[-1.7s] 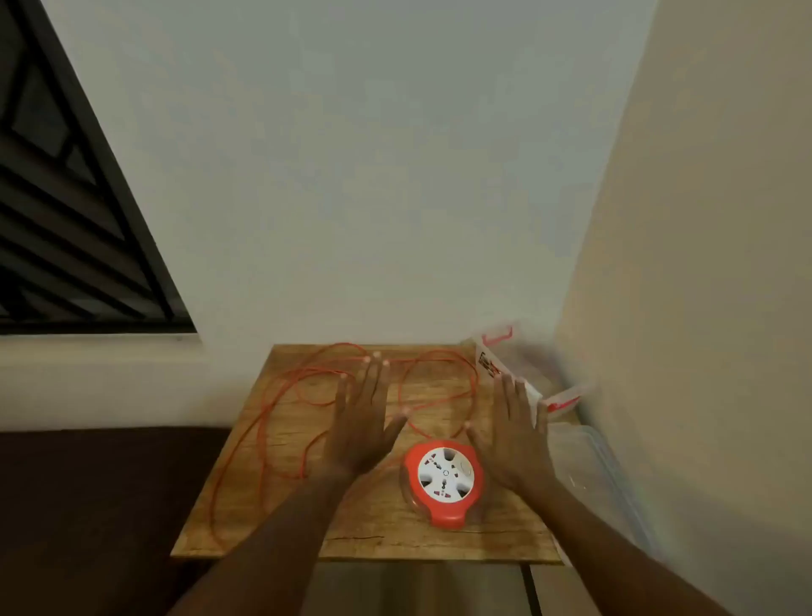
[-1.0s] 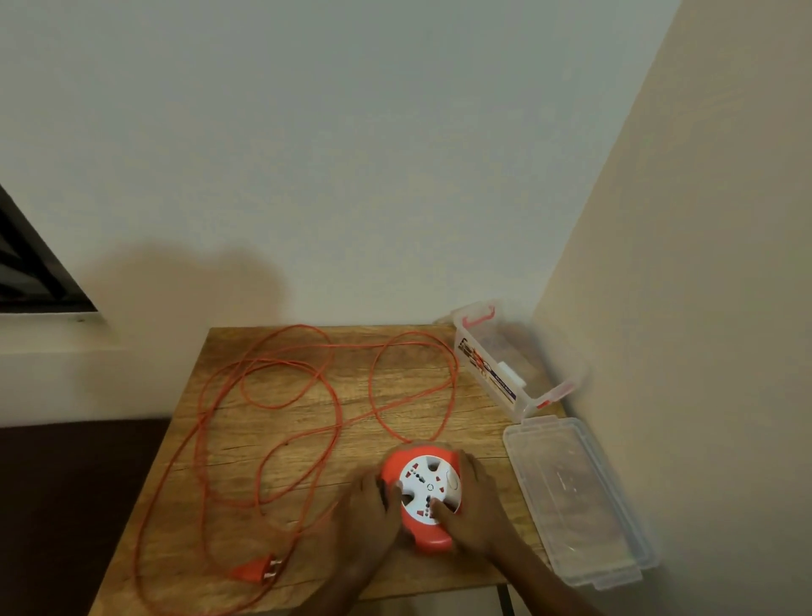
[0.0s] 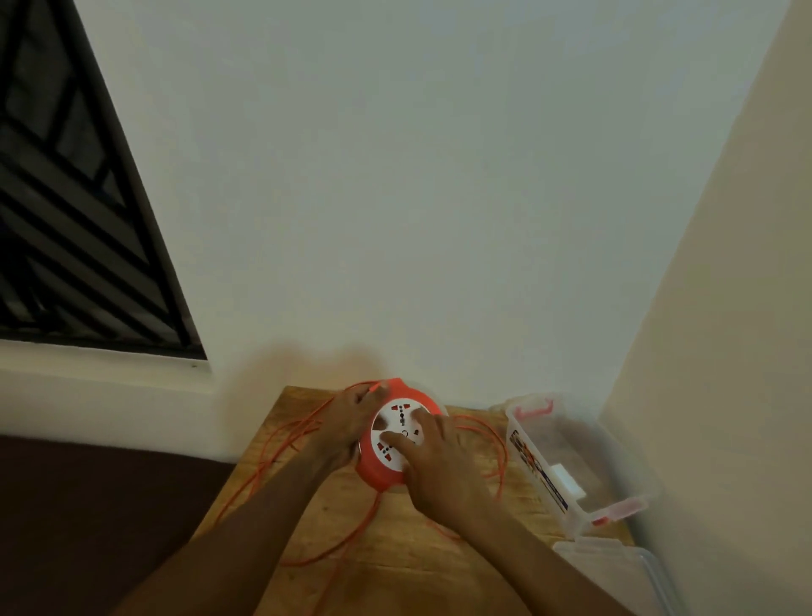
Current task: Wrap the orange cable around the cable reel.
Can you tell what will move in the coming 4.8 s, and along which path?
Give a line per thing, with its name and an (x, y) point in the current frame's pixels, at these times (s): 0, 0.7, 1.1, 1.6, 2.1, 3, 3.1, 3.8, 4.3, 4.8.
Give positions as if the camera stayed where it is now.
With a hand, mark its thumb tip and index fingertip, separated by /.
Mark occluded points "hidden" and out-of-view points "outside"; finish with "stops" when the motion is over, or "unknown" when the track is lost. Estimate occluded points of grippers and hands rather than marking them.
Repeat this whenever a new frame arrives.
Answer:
orange and white cable reel: (398, 433) (389, 407) (387, 419) (384, 423) (378, 417) (377, 406) (376, 408) stops
orange cable with plug: (349, 533) (360, 526) (354, 533) (353, 530) (358, 523) (356, 514) (356, 517) (360, 515) (363, 511) (362, 508)
left hand: (386, 385)/(393, 390) (380, 354)/(388, 360) (372, 368)/(382, 371) (368, 374)/(379, 383) (371, 365)/(381, 374) (365, 356)/(376, 366) (367, 354)/(378, 365) (370, 360)/(381, 372) stops
right hand: (406, 475)/(386, 429) (392, 428)/(374, 382) (371, 426)/(392, 383) (385, 443)/(389, 405) (382, 439)/(374, 391) (387, 427)/(388, 396) (387, 436)/(369, 408) (391, 438)/(361, 386) (406, 445)/(366, 428) (393, 450)/(353, 407)

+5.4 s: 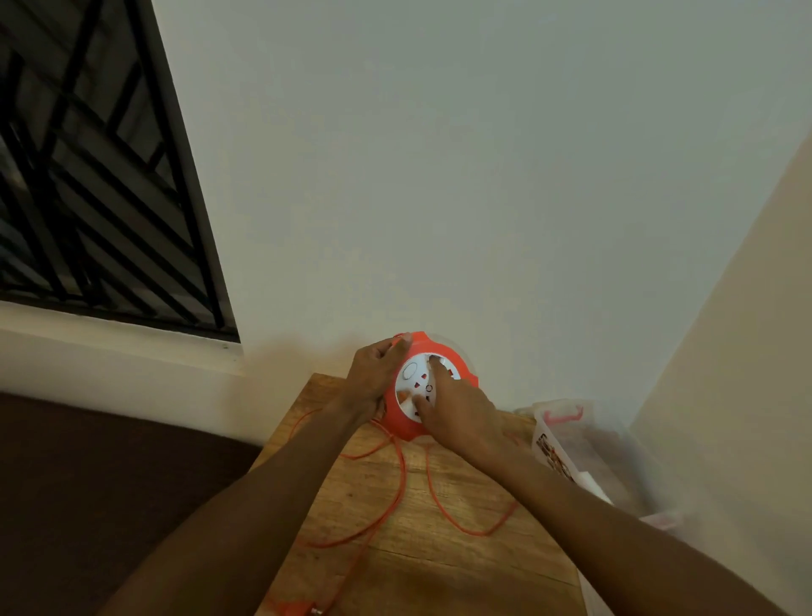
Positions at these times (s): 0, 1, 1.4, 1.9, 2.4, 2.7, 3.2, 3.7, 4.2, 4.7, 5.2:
orange cable with plug: (397, 495) (397, 502) (399, 503) (404, 490) (406, 489) (404, 488) (407, 478) stops
left hand: (408, 337)/(419, 345) (420, 340)/(429, 356) (422, 343)/(431, 358) (411, 330)/(422, 336) (427, 337)/(436, 353) (425, 340)/(433, 350) (417, 328)/(426, 339) (421, 326)/(429, 337) (418, 325)/(426, 338) (420, 325)/(432, 337) (427, 337)/(434, 349)
right hand: (413, 394)/(432, 354) (449, 433)/(405, 413) (432, 424)/(396, 389) (416, 407)/(439, 354) (450, 423)/(420, 420) (448, 432)/(416, 424) (440, 409)/(416, 356) (450, 413)/(408, 396) (420, 401)/(443, 345) (451, 419)/(417, 412) (460, 422)/(422, 413)

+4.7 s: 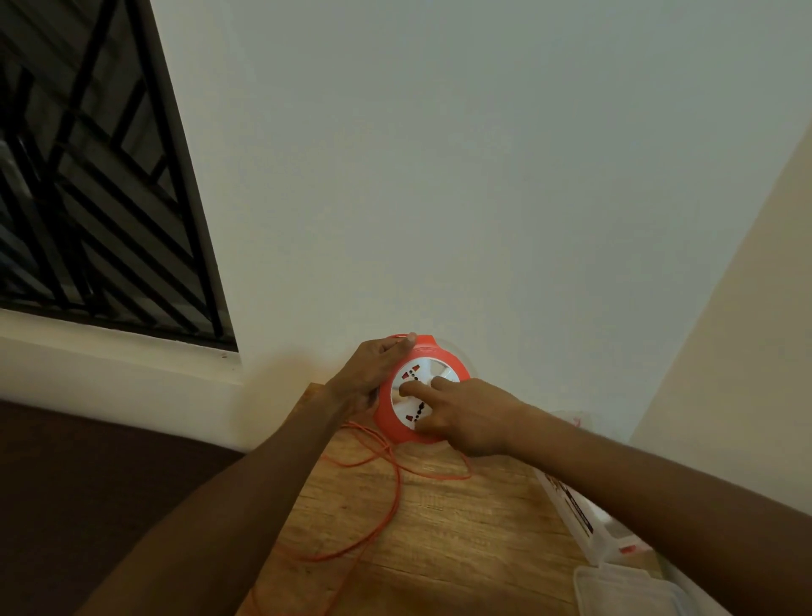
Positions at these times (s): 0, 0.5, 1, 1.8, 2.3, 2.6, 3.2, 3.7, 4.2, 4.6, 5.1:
right hand: (443, 430)/(410, 423) (453, 433)/(415, 424) (441, 427)/(404, 373) (433, 417)/(404, 363) (452, 435)/(421, 413) (446, 431)/(405, 410) (440, 427)/(411, 391) (440, 429)/(401, 405) (433, 417)/(410, 367) (439, 430)/(406, 414) (437, 427)/(423, 361)

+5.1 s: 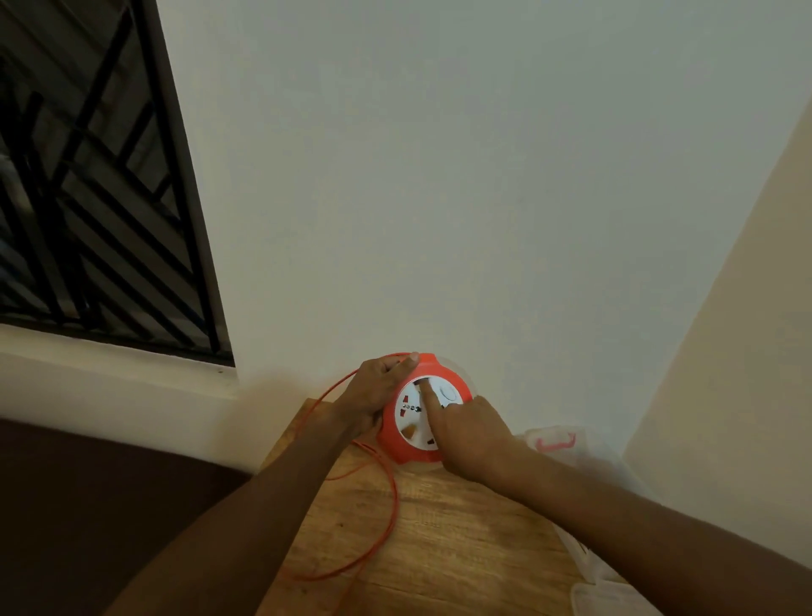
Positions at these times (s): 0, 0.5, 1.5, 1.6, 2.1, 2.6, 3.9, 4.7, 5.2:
orange and white cable reel: (425, 410) (419, 416) (419, 416) (416, 416) (412, 425) stops
orange cable with plug: (396, 504) (394, 508) (393, 524) (391, 525) (386, 543) (383, 546) (383, 539) (384, 539) (378, 547)
left hand: (413, 355)/(424, 367) (411, 359)/(422, 372) (408, 362)/(415, 379) (404, 361)/(412, 378) (406, 366)/(415, 377) (414, 378)/(420, 387) (407, 373)/(417, 383) (419, 375)/(426, 386) (408, 373)/(418, 381)
right hand: (435, 442)/(422, 377) (443, 455)/(403, 434) (430, 444)/(433, 408) (439, 448)/(425, 419) (435, 469)/(399, 444) (440, 470)/(394, 449) (443, 465)/(420, 445) (436, 462)/(392, 414) (448, 473)/(408, 450)

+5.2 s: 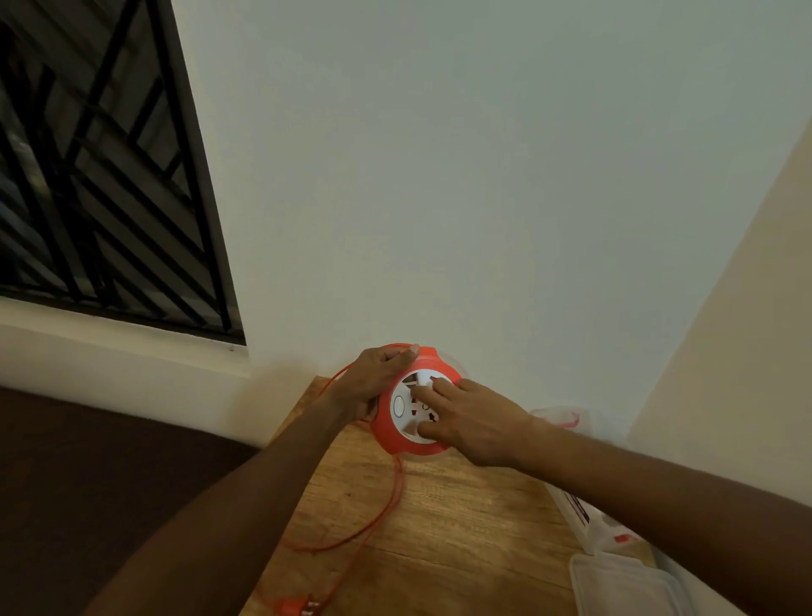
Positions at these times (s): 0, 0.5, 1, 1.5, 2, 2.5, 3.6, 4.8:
orange and white cable reel: (419, 403) (419, 411) (421, 404) (414, 423) (420, 451) (413, 463) (403, 467) (352, 472)
orange cable with plug: (384, 512) (382, 516) (378, 517) (371, 518) (361, 547) (351, 559) (344, 559) (308, 592)
left hand: (415, 347)/(425, 356) (423, 355)/(431, 367) (408, 351)/(416, 361) (416, 368)/(425, 374) (427, 394)/(433, 409) (411, 407)/(420, 423) (407, 412)/(412, 431) (359, 414)/(366, 429)
right hand: (453, 444)/(414, 422) (447, 445)/(398, 413) (431, 438)/(432, 374) (449, 457)/(409, 439) (447, 481)/(398, 442) (455, 500)/(420, 459) (417, 501)/(380, 441) (377, 508)/(330, 471)

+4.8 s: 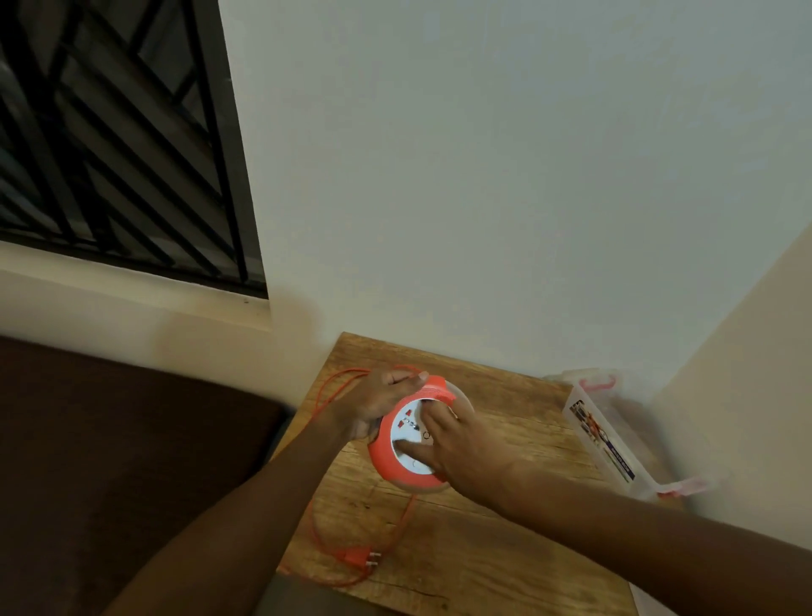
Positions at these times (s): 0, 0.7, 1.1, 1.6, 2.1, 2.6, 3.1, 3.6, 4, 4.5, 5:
orange and white cable reel: (420, 433) (423, 452) (415, 471) (419, 459) (425, 437) (431, 430) (431, 426) (436, 435) (432, 432) (430, 424) (433, 438)
orange cable with plug: (387, 546) (380, 568) (364, 565) (358, 564) (365, 567) (366, 577) (373, 564) (380, 551) (387, 523) (396, 499) (390, 497)
left hand: (427, 376)/(431, 391) (421, 396)/(423, 421) (423, 411)/(417, 439) (421, 405)/(424, 429) (412, 388)/(418, 403) (436, 379)/(437, 394) (431, 377)/(434, 389) (444, 381)/(448, 396) (436, 381)/(440, 391) (423, 371)/(425, 392) (438, 383)/(444, 398)
right hand: (446, 467)/(398, 432) (460, 501)/(428, 483) (446, 510)/(409, 499) (429, 488)/(396, 454) (424, 473)/(437, 414) (452, 461)/(420, 450) (434, 451)/(439, 404) (466, 462)/(436, 452) (451, 467)/(410, 420) (453, 451)/(444, 413) (455, 470)/(414, 448)

